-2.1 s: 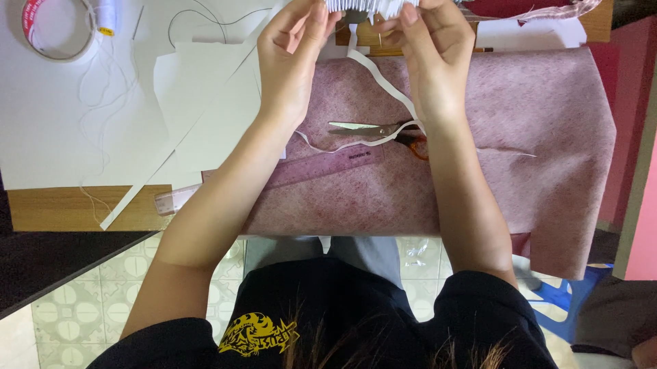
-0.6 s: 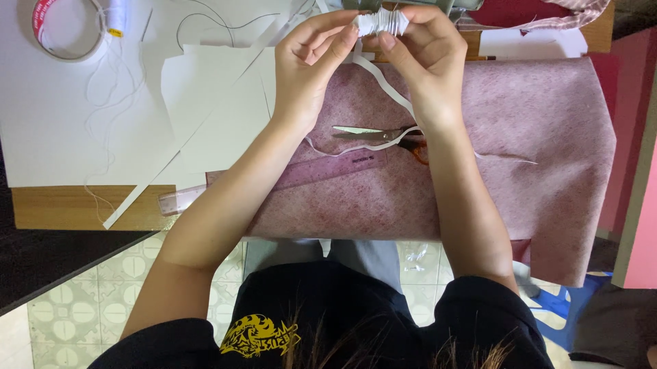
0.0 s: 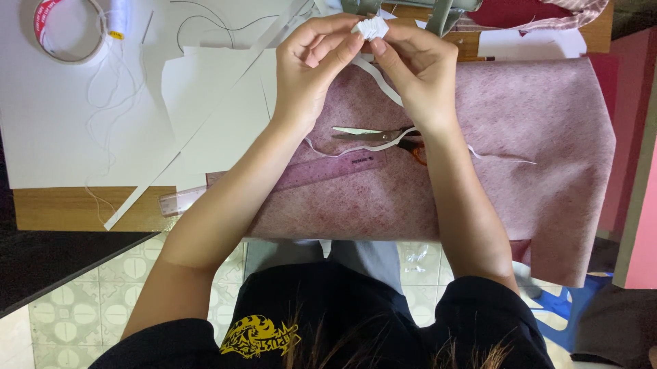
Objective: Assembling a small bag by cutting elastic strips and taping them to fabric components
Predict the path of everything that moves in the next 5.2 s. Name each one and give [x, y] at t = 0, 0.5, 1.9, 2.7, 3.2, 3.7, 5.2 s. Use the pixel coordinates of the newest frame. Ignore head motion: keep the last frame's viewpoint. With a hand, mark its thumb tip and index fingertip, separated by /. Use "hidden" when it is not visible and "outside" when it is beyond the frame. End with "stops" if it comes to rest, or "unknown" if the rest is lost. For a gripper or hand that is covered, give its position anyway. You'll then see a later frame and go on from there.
white accordion-folded paper spring: [373, 28] [372, 29] [429, 26] [502, 183] [464, 147] [461, 37] [418, 29]
orange-handled scissors: [386, 136] [386, 136] [386, 136] [386, 136] [386, 136] [386, 136] [448, 113]
left hand: [359, 41]/[357, 26] [364, 52]/[359, 37] [404, 161]/[405, 146] outside [251, 189]/[255, 182] [268, 189]/[269, 181] [268, 194]/[269, 190]
right hand: [374, 45]/[374, 28] [370, 49]/[365, 30] [412, 35]/[414, 19] [499, 184]/[496, 169] [449, 156]/[471, 134] [440, 46]/[469, 35] [500, 125]/[518, 110]

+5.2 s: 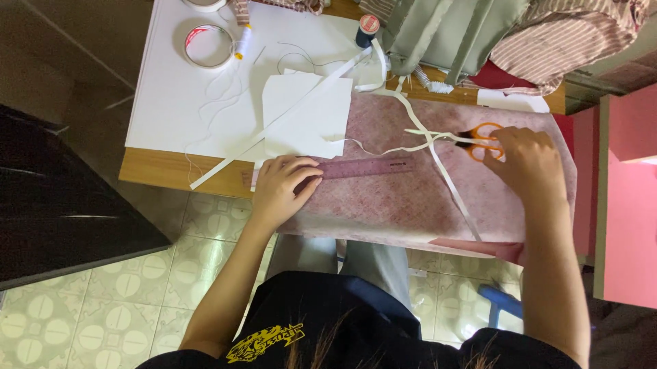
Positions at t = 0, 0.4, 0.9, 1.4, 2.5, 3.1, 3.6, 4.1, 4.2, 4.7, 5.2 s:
orange-handled scissors: [452, 137] [495, 131] [497, 129] [546, 131] [575, 220] [553, 245] [420, 188] [406, 191] stops
white tape roll with red-printed core: [209, 47] [209, 47] [209, 47] [209, 47] [198, 49] outside [335, 155] [348, 157] stops
thin wavy white strip: [424, 145] [454, 143] [451, 144] [431, 130] [433, 197] stops
left hand: [318, 178]/[319, 174] [318, 178]/[319, 175] [430, 157]/[430, 128] [407, 133]/[406, 129] [208, 69]/[205, 61] [147, 10]/outside [324, 165]/[328, 152] [336, 176]/[340, 168] [336, 177]/[339, 169] [339, 180]/[341, 173] [340, 183]/[340, 176]
right hand: [487, 153]/[499, 142] [555, 135]/[547, 124] [538, 138]/[547, 129] [573, 156]/[586, 149] [531, 220]/[534, 211] [498, 216]/[504, 217] [383, 168]/[389, 169] [372, 166]/[384, 168] [370, 167]/[383, 168] stops

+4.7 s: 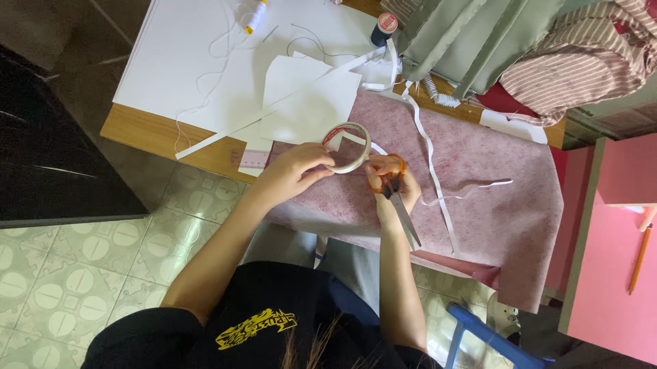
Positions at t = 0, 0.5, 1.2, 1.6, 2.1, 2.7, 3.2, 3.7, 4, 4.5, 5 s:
orange-handled scissors: [396, 199] [397, 197] [403, 195] [382, 199] [377, 201] [372, 219] [362, 217] stops
white tape roll with red-printed core: [346, 148] [346, 150] [344, 147] [344, 148] [341, 149] [340, 158] [342, 161] stops
left hand: [332, 172]/[336, 166] [333, 175]/[334, 168] [332, 170]/[335, 163] [324, 165]/[328, 156] [320, 162]/[324, 153] [316, 161]/[323, 153] [317, 163]/[323, 156] [320, 167]/[328, 158] stops
right hand: [367, 165]/[379, 174] [365, 163]/[378, 173] [373, 179]/[387, 173] [363, 219]/[386, 223] [359, 225]/[368, 228] [361, 250]/[358, 249] [354, 248]/[354, 254] [358, 252]/[364, 256] [356, 253]/[361, 257] [358, 251]/[366, 257] [361, 250]/[366, 257]

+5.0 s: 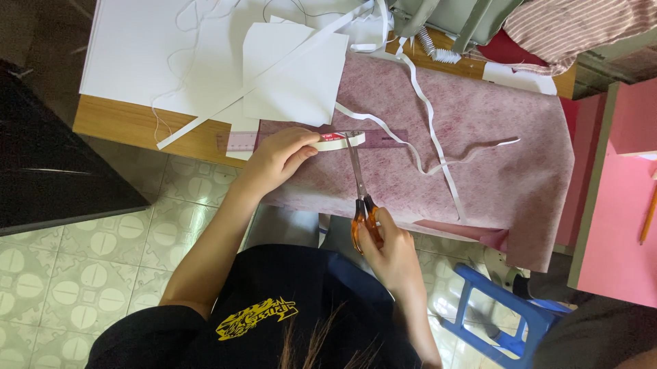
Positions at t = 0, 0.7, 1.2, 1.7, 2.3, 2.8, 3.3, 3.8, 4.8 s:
white accordion-folded paper spring: [435, 53] [435, 53] [435, 53] [435, 53] [435, 53] [435, 53] [435, 53] [435, 53] [450, 70]
orange-handled scissors: [360, 188] [362, 186] [366, 187] [416, 191] [385, 192] [374, 201] [405, 130] [412, 102] [412, 102]
white tape roll with red-printed core: [335, 140] [334, 140] [335, 141] [272, 60] [167, 12] stops
small piece of white tape: hidden hidden [359, 138] [422, 137] [369, 141] [346, 152] [403, 27] [404, 12] [406, 13]
left hand: [313, 147]/[323, 136] [314, 148]/[323, 137] [313, 147]/[322, 137] [260, 100]/[261, 90] [258, 80]/[265, 62] [349, 154]/[346, 152] [396, 35]/[401, 32] [395, 17]/[400, 16] [393, 23]/[401, 17]
right hand: [361, 228]/[367, 234] [368, 224]/[369, 232] [373, 223]/[370, 226] [403, 222]/[404, 231] [380, 222]/[390, 223] [368, 229]/[382, 224] [406, 152]/[421, 149] [449, 74]/[464, 82] [459, 82]/[470, 64]

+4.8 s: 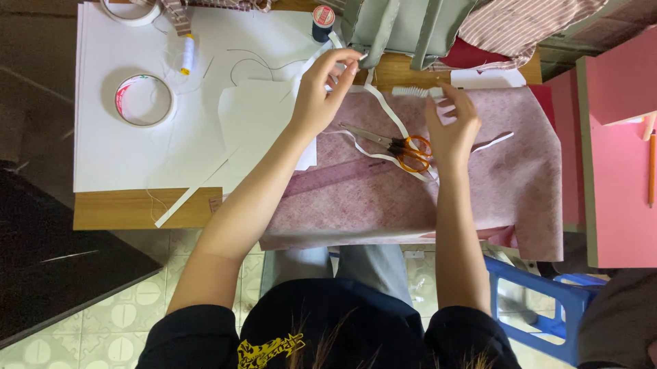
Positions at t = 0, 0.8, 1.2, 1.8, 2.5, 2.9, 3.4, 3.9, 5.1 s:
white accordion-folded paper spring: [419, 92] [364, 61] [356, 66] [348, 72] [338, 76] [342, 75] [345, 75] [365, 67] [363, 68]
small piece of white tape: [363, 56] [348, 33] [347, 36] [344, 30] [337, 25] [331, 18] [337, 17] [343, 37] [353, 43]
left hand: [354, 67]/[360, 60] [356, 70]/[347, 41] [351, 63]/[347, 43] [325, 56]/[341, 39] [310, 59]/[337, 32] [299, 63]/[331, 25] [295, 64]/[338, 26] [348, 57]/[342, 42] [359, 73]/[350, 51]
right hand: [430, 100]/[436, 82] [371, 69]/[377, 47] [370, 71]/[374, 51] [355, 78]/[359, 60] [347, 83]/[345, 67] [337, 90]/[344, 64] [338, 91]/[344, 62] [363, 76]/[366, 55] [364, 75]/[360, 62]

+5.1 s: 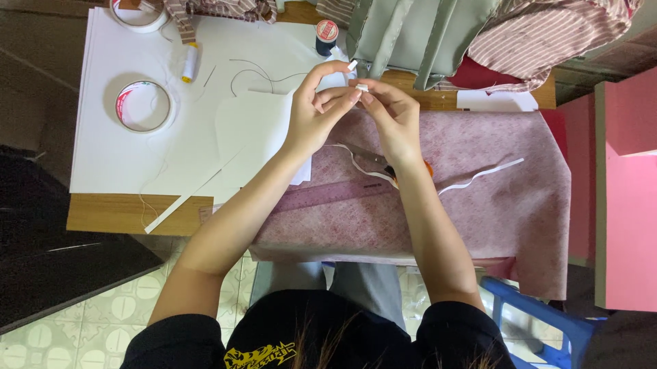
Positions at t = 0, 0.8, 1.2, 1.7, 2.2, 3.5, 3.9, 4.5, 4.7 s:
white accordion-folded paper spring: [361, 89] [363, 83] [327, 167] [327, 167] [326, 163] [378, 78] [360, 85] stops
small piece of white tape: [352, 65] [355, 72] [354, 80] [322, 55] [323, 56] [329, 60] [332, 53] [328, 42] [317, 27]
left hand: [357, 95]/[349, 72] [354, 92]/[360, 90] [346, 84]/[351, 78] [315, 58]/[320, 58] [315, 59]/[321, 61] [344, 82]/[334, 67] [346, 82]/[336, 58] [353, 93]/[330, 48] [356, 95]/[318, 34]
right hand: [364, 96]/[361, 82] [363, 93]/[366, 73] [362, 91]/[362, 75] [323, 170]/[323, 138] [322, 166]/[314, 134] [375, 91]/[396, 61] [361, 94]/[362, 75] [370, 89]/[366, 68] [368, 94]/[361, 81]

